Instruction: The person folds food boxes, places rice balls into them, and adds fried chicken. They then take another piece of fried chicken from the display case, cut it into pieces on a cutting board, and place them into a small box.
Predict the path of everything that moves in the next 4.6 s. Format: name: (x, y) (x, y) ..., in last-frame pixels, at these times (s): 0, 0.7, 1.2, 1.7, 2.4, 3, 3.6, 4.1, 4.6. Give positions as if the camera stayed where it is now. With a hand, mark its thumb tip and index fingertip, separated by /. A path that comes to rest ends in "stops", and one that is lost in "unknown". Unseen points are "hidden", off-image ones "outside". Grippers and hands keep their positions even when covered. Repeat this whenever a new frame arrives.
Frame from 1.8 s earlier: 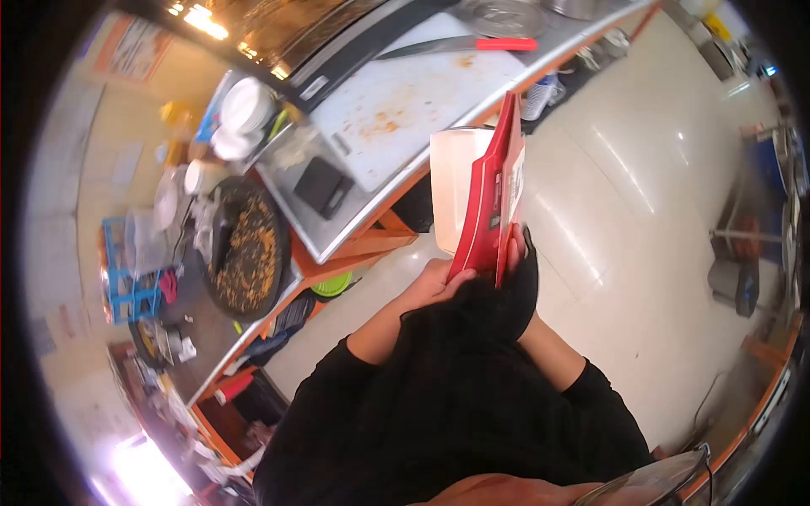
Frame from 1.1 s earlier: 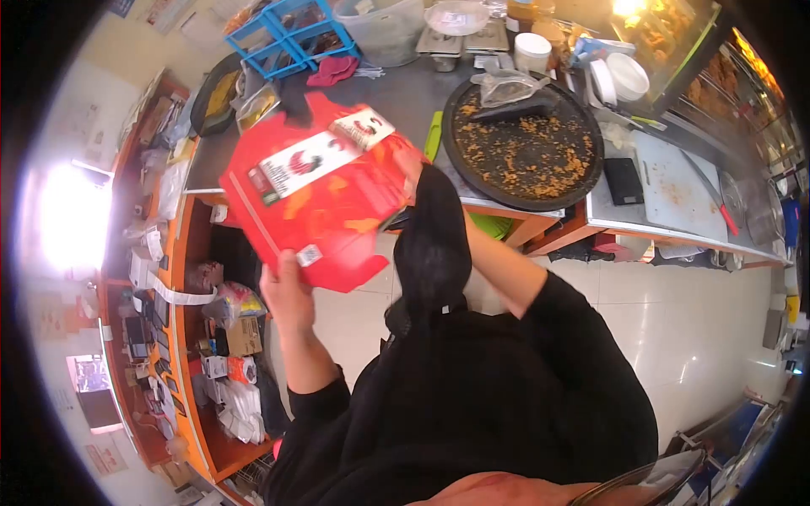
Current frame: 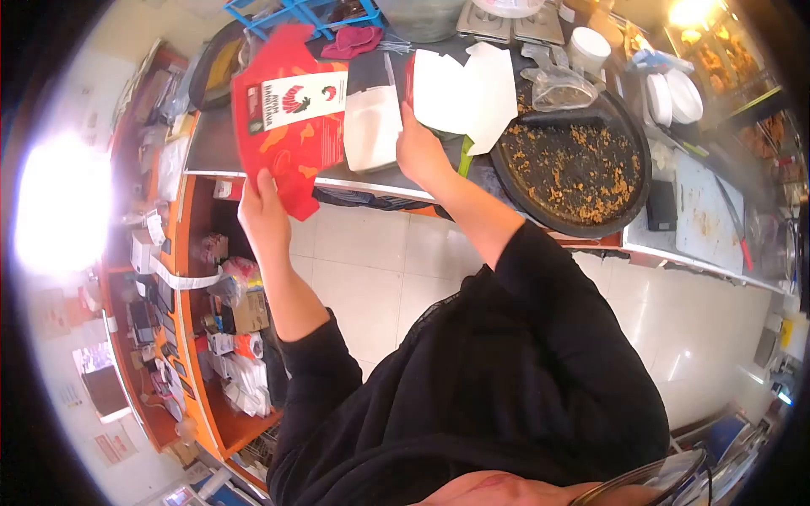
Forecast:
red and white food box: (375, 124) (387, 102) stops
red and white food box: (289, 116) (333, 100) stops
red and white food box: hidden hidden hidden hidden hidden hidden (619, 230) (619, 236) (622, 252)
left hand: (265, 169)/(268, 169) (339, 106)/(295, 96) (501, 216)/(496, 207) (499, 213)/(497, 202) (497, 211)/(494, 201) (494, 211)/(490, 200) (541, 238)/(536, 235) (615, 257)/(606, 235) (625, 260)/(623, 255)
right hand: (398, 137)/(405, 102) (530, 285)/(532, 264) (609, 264)/(607, 261) (577, 181)/(577, 178) (560, 152)/(561, 149) (565, 168)/(564, 163) (629, 256)/(636, 245) (623, 268)/(632, 259) (625, 265)/(633, 253)

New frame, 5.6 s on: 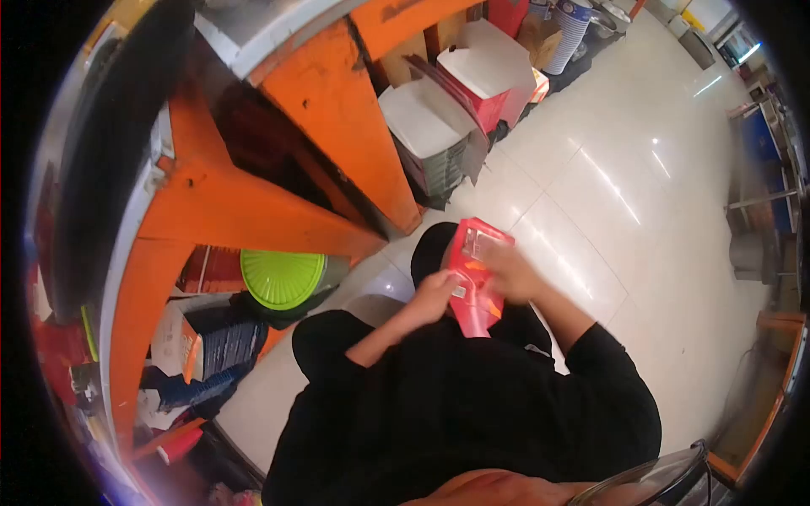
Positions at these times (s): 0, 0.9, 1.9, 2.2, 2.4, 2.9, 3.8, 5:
red and white food box: (478, 272) (598, 240) hidden hidden hidden hidden hidden hidden
left hand: (456, 276)/(462, 277) (492, 319)/(517, 307) unknown
right hand: (480, 286)/(469, 253) (438, 296)/(426, 281) (474, 345)/(465, 325) (435, 367)/(438, 355) (361, 415)/(358, 397) (455, 445)/(476, 432) unknown

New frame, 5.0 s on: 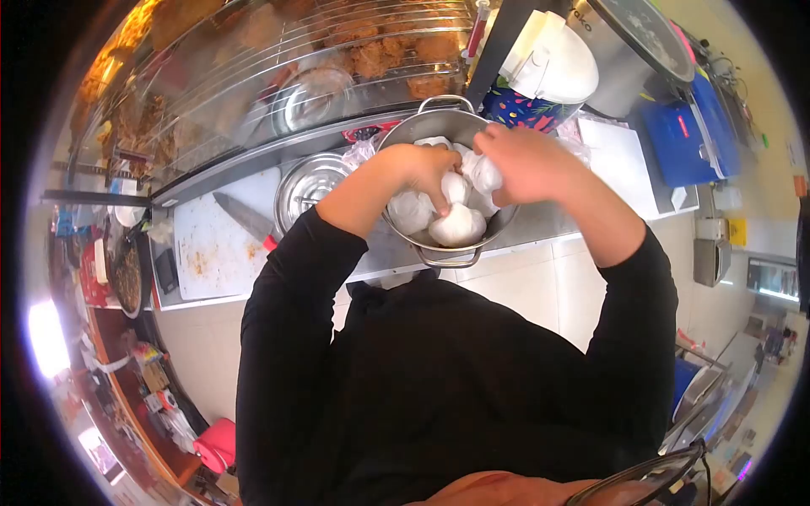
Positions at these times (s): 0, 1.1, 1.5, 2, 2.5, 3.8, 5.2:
red and white food box: (97, 280) (97, 280) (97, 280) (97, 280) (97, 280) (97, 280) (108, 267)
paper-wrapped rice ball: (483, 173) (393, 328) (365, 340) (283, 382) (240, 375) (136, 390) (100, 326)
paper-wrapped rice ball: (456, 221) (343, 294) (304, 314) (219, 375) (177, 376) (119, 386) (80, 314)
paper-wrapped rice ball: hidden (409, 208) (411, 209) (425, 152) (451, 63) (102, 267) hidden
paper-wrapped rice ball: hidden hidden (444, 229) (444, 202) (444, 162) (102, 268) hidden
left hand: (430, 214)/(455, 172) (343, 337)/(336, 262) (302, 352)/(301, 288) (219, 399)/(219, 354) (175, 394)/(180, 359) (117, 392)/(120, 383) (78, 320)/(83, 307)
right hand: (504, 194)/(491, 155) (444, 236)/(406, 182) (420, 233)/(407, 192) (432, 208)/(422, 184) (414, 110)/(420, 101) (101, 275)/(100, 262) (107, 270)/(108, 264)

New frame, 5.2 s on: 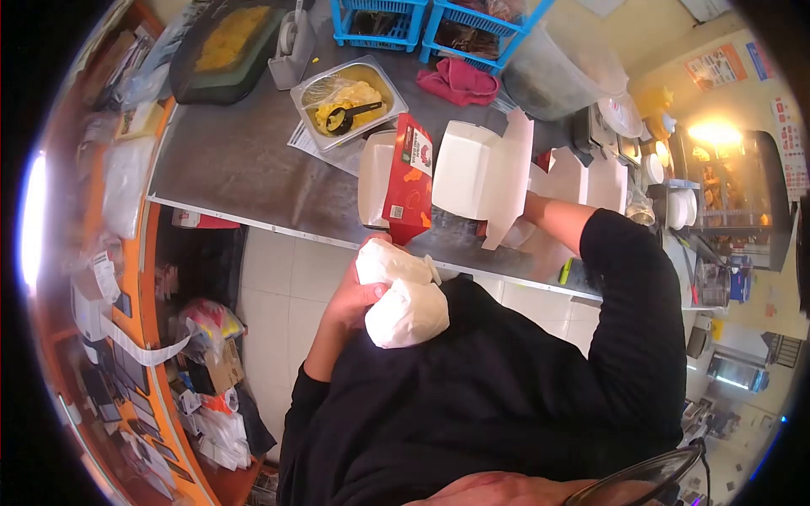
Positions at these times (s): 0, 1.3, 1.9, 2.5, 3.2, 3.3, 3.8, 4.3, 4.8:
red and white food box: (601, 187) (601, 187) (601, 187) (578, 192) stops
red and white food box: (552, 202) (549, 208) (539, 209) (536, 187) stops
paper-wrapped rice ball: (408, 314) (470, 156) (470, 156) (470, 156) hidden hidden hidden hidden hidden
paper-wrapped rice ball: (392, 264) (377, 153) hidden hidden hidden hidden hidden hidden hidden
left hand: (386, 292)/(395, 239) (391, 169)/(369, 136) (418, 157)/(420, 136) (322, 158)/(319, 143) (574, 245)/(572, 229) (610, 262)/(616, 250) (677, 300)/(682, 298) (688, 334)/(695, 330) (691, 301)/(697, 293)
right hand: (503, 193)/(510, 185) (564, 144)/(562, 136) (521, 198)/(518, 177) (548, 229)/(544, 219) (630, 209)/(629, 203) (635, 203)/(635, 202) (702, 276)/(692, 258) (727, 285)/(729, 267) (739, 226)/(753, 225)

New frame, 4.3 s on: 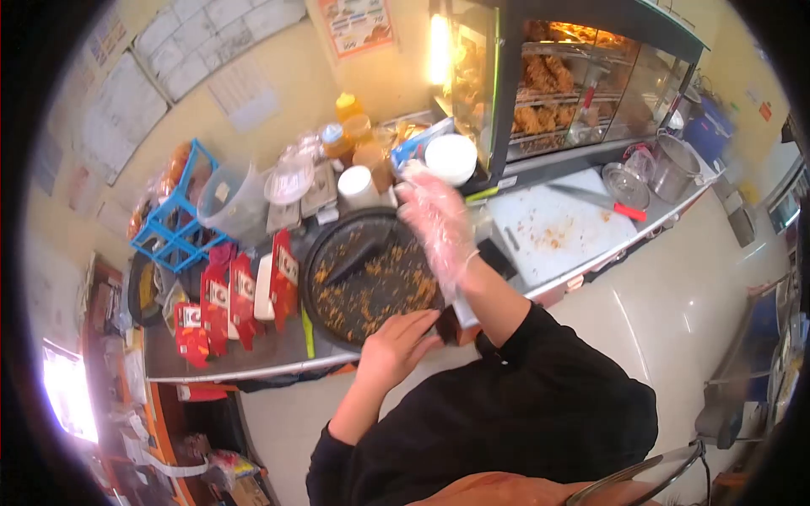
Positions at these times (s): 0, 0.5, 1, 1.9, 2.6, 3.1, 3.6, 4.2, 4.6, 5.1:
fried chicken piece: hidden hidden (541, 71) (374, 192) (268, 304) stops
large fried chicken piece: hidden hidden (555, 67) (396, 165) (272, 267) (255, 241) (538, 127) (384, 273) stops
left hand: (427, 336)/(430, 323) (436, 278)/(423, 262) (446, 271)/(435, 258) (336, 341)/(322, 329) (237, 439)/(224, 433) (234, 419)/(223, 412) (276, 347)/(265, 335) (365, 301)/(351, 286) (383, 279)/(368, 265) (362, 287)/(349, 273)
right hand: (413, 205)/(418, 173) (535, 83)/(552, 53) (539, 76)/(554, 64) (393, 161)/(364, 147) (250, 302)/(252, 286) (224, 244)/(221, 234) (542, 125)/(549, 116) (411, 257)/(405, 245) (528, 75)/(529, 70) (527, 72)/(530, 56)

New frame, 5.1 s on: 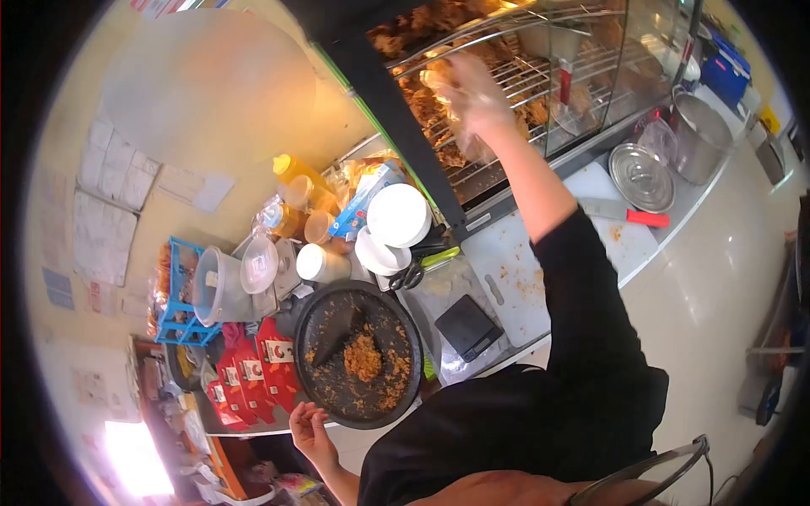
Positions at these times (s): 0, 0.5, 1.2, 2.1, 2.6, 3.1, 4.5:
fried chicken piece: (440, 81) (246, 359) (208, 374) (294, 262) hidden hidden hidden
fried chicken piece: hidden hidden hidden hidden hidden (429, 76) (345, 384)
left hand: (316, 414)/(302, 403) (311, 429)/(300, 421) (280, 476)/(271, 472) (274, 459)/(264, 452) (297, 438)/(282, 429) (298, 441)/(284, 431) (294, 464)/(282, 457)
right hand: (450, 83)/(447, 56) (247, 360)/(228, 335) (211, 380)/(211, 372) (301, 274)/(298, 261) (411, 111)/(418, 90) (422, 81)/(419, 75) (373, 276)/(372, 250)

